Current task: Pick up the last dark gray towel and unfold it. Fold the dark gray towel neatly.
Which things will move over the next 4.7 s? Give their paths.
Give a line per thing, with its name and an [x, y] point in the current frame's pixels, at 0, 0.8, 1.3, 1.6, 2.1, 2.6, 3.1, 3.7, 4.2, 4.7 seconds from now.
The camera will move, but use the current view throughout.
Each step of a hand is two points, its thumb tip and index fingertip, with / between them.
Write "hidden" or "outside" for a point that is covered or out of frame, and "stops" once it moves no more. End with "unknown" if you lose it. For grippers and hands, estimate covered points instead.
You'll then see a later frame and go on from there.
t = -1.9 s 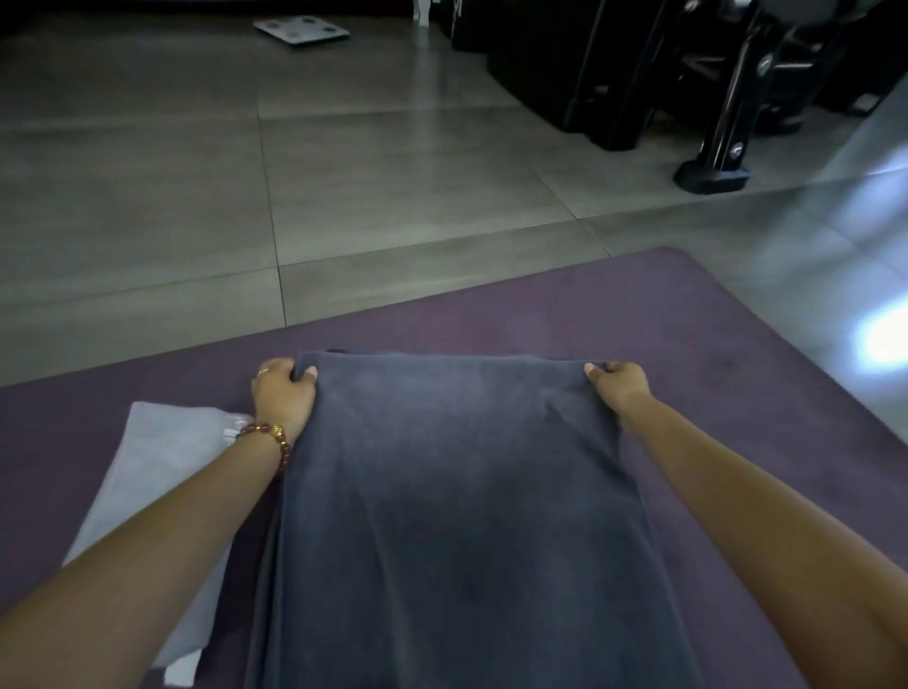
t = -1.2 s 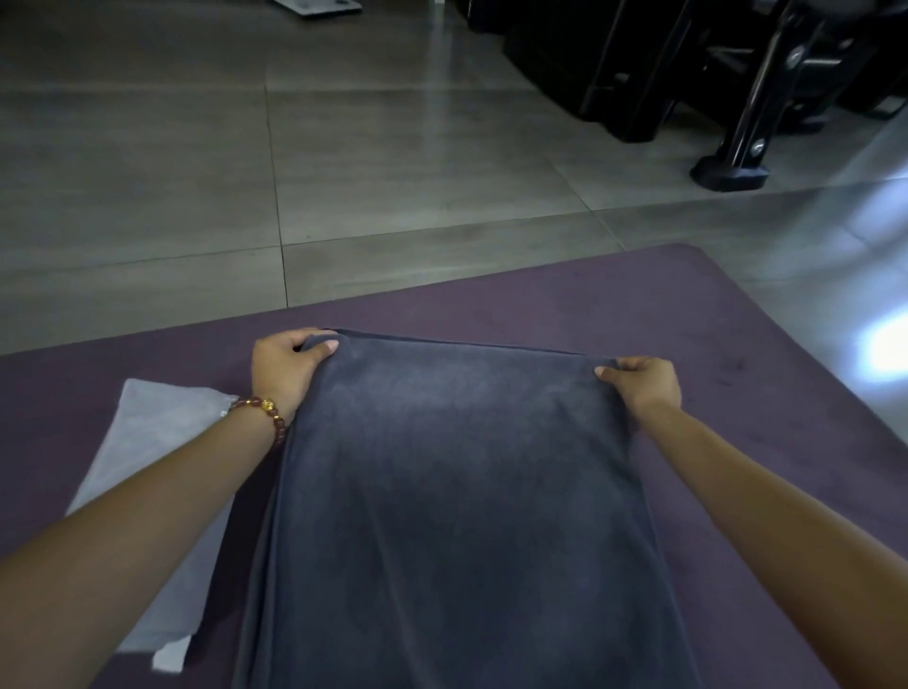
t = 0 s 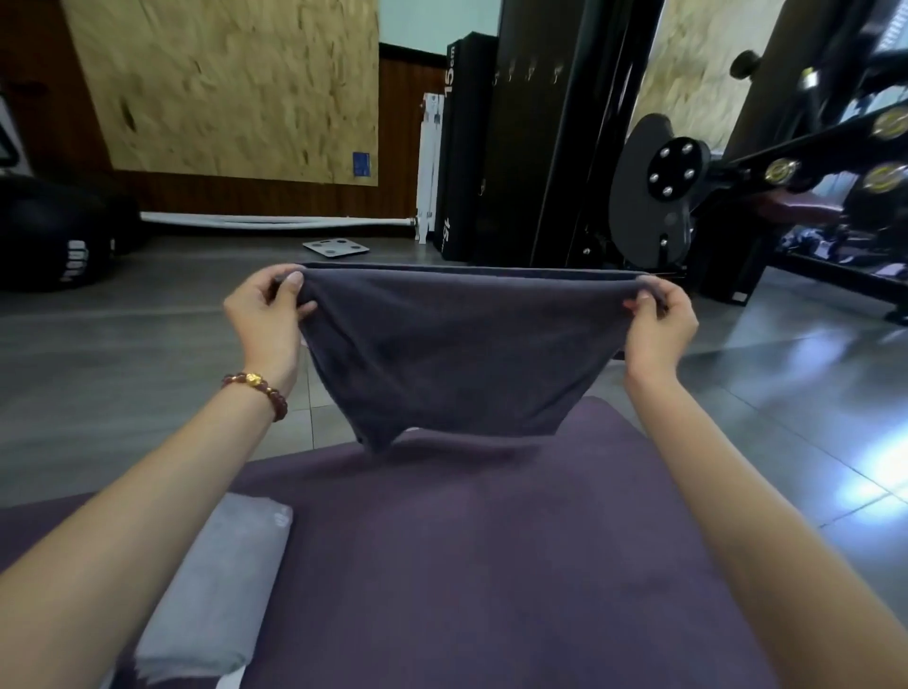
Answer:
dark gray towel: [465, 348] [436, 582] [447, 426] [458, 415] [446, 583] [448, 626] [442, 629] [452, 628] [449, 618] [449, 617]
left hand: [293, 278]/[301, 267] outside [294, 385]/[303, 379] [317, 444]/[326, 426] outside outside outside [354, 486]/[362, 465] [353, 468]/[350, 466] [341, 461]/[347, 461]
right hand: [647, 296]/[640, 281] outside [619, 411]/[600, 385] [652, 483]/[631, 450] outside outside outside [447, 560]/[462, 525] [453, 566]/[461, 530] [456, 564]/[464, 532]

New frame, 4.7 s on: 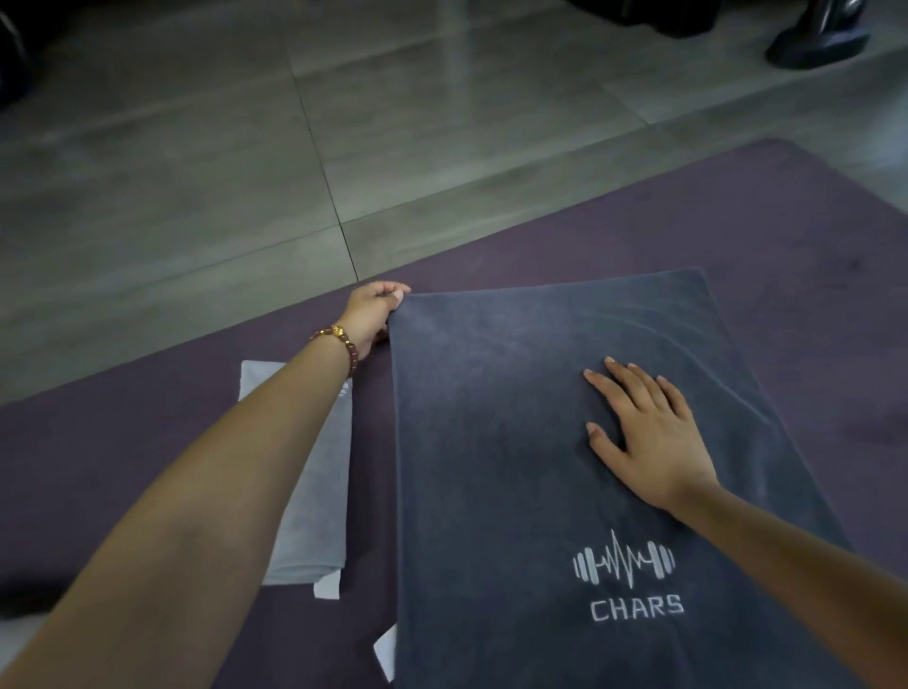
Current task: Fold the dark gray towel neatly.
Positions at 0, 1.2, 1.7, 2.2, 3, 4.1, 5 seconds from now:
dark gray towel: [582, 476] [579, 465] [575, 457] [574, 450] [577, 454] [592, 488] [602, 515]
left hand: [399, 294]/[408, 293] [380, 298]/[391, 294] [416, 308]/[404, 315] [399, 294]/[389, 291] [454, 321]/[433, 284] outside/[522, 637] outside
right hand: [593, 423]/[594, 374] [661, 329]/[674, 308] [673, 273]/[693, 277] [690, 283]/[733, 241] [625, 311]/[630, 274] [709, 688]/[671, 601] outside

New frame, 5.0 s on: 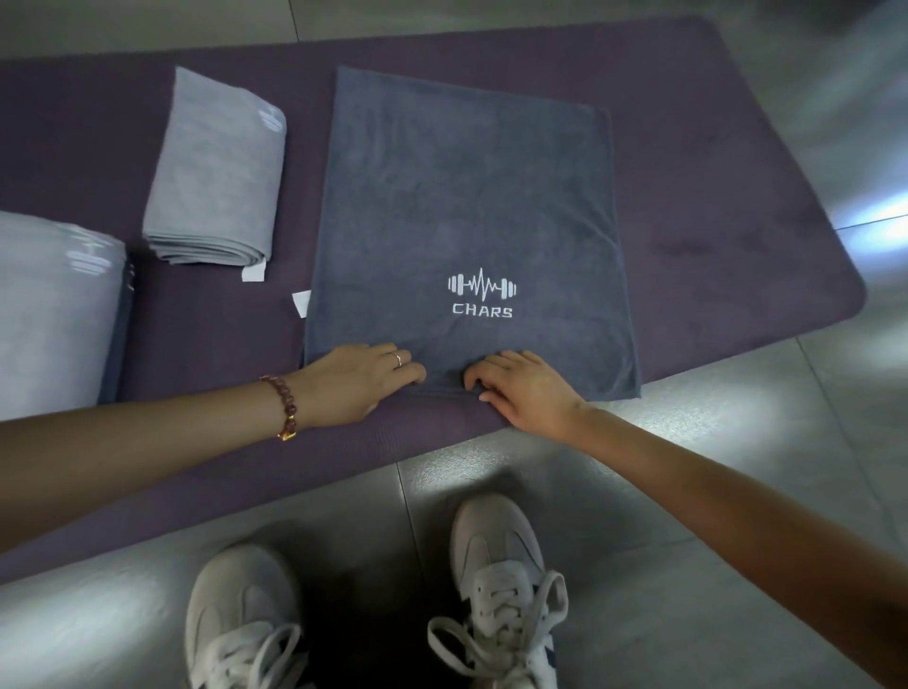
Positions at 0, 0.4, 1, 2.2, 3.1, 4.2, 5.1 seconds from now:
dark gray towel: [471, 239] [473, 239] [471, 236] [473, 245] [465, 350] [465, 279] [466, 274]
left hand: [363, 394]/[412, 380] [363, 393]/[408, 381] [363, 401]/[406, 381] [298, 371]/[380, 343] [273, 415]/[314, 455] [336, 204]/[335, 190] [346, 205]/[336, 195]
right hand: [481, 392]/[472, 385] [481, 392]/[483, 384] [486, 403]/[476, 388] [631, 401]/[592, 363] [653, 427]/[631, 458] [616, 254]/[629, 256] [624, 245]/[632, 243]

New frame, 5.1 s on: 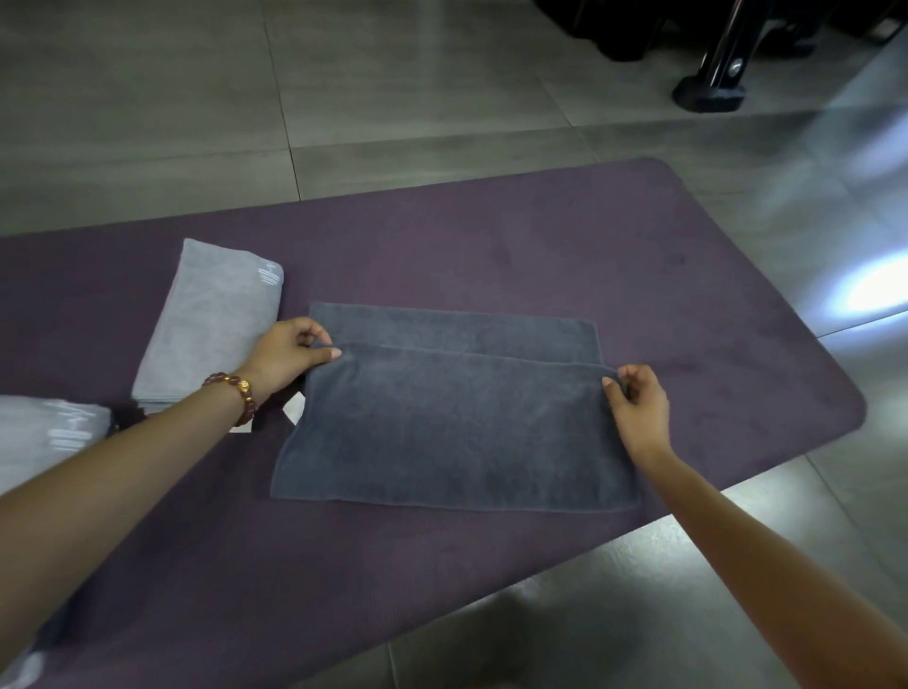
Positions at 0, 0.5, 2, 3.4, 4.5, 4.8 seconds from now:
dark gray towel: [457, 412] [456, 395] [454, 389] [456, 399] stops
left hand: [337, 352]/[327, 344] [324, 310]/[313, 300] [302, 416]/[290, 392] [411, 385]/[411, 339] [363, 382]/[347, 335] [344, 388]/[337, 338]
right hand: [612, 375]/[620, 374] [599, 329]/[605, 324] [620, 419]/[624, 393] [447, 375]/[448, 330] [580, 432]/[631, 408] [592, 440]/[612, 440]

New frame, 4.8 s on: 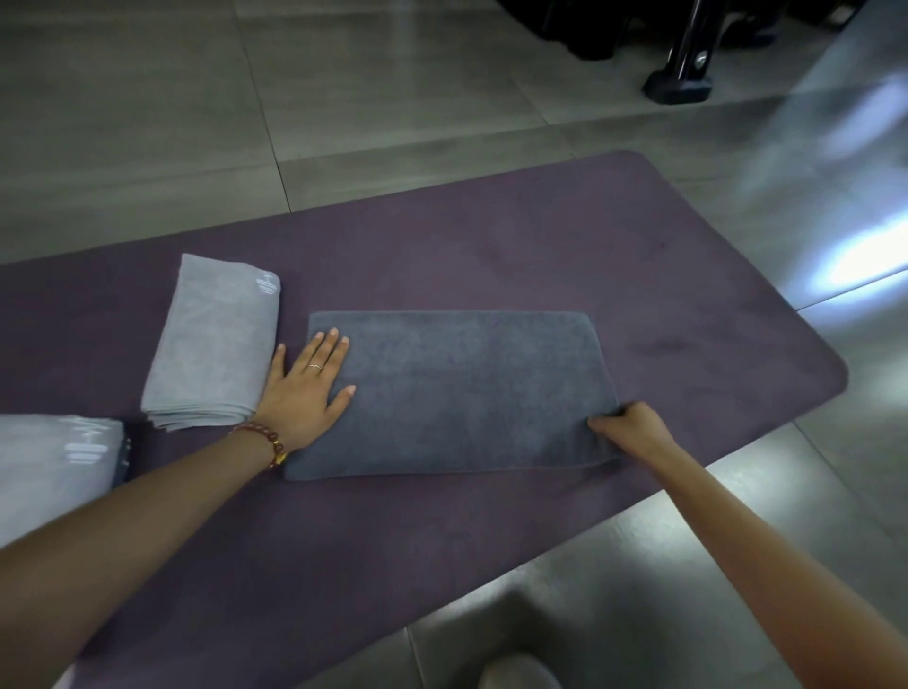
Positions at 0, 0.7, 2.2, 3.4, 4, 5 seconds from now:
dark gray towel: [454, 392] [385, 386] stops
left hand: [348, 386]/[337, 340] [355, 390]/[332, 360] [310, 425]/[359, 369] [369, 365]/[355, 320] [375, 361]/[371, 319] [307, 490]/[326, 428]
right hand: [590, 421]/[609, 419] [345, 448]/[331, 407] [366, 318]/[326, 334] [389, 305]/[419, 314] [377, 341]/[374, 313] [444, 473]/[438, 430]

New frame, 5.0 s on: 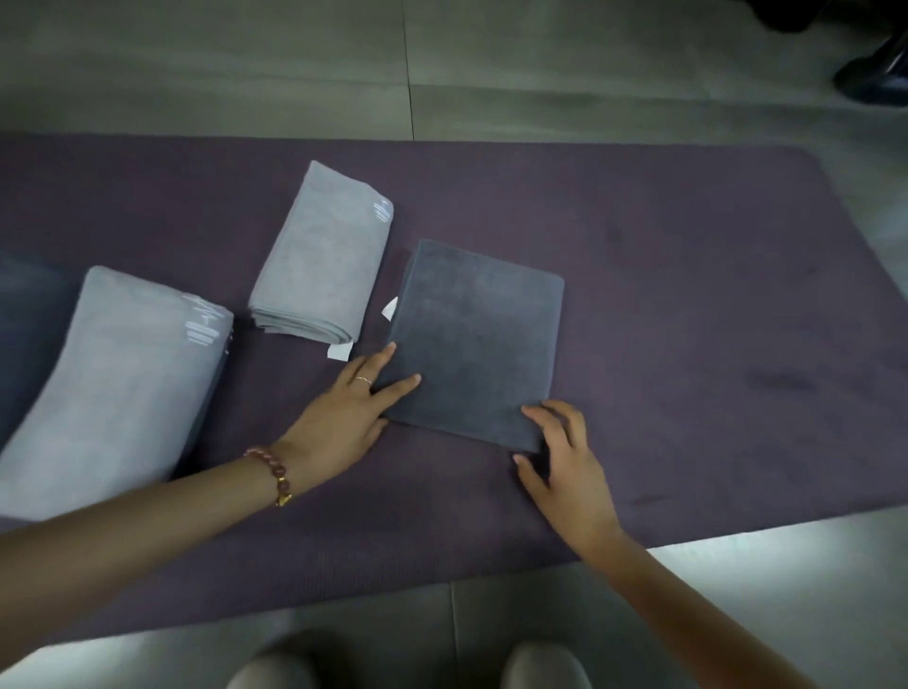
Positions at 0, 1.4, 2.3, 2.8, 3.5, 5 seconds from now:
dark gray towel: [475, 344] [470, 393] [480, 340] [481, 333] [482, 342] [374, 232]
left hand: [381, 425]/[412, 371] [388, 436]/[434, 377] [419, 296]/[402, 319] [431, 290]/[407, 264] [492, 349]/[491, 295] [343, 282]/[315, 272]
right hand: [520, 450]/[526, 405] [521, 471]/[509, 409] [541, 332]/[566, 291] [541, 299]/[556, 311] [541, 280]/[543, 284] [415, 166]/[401, 147]

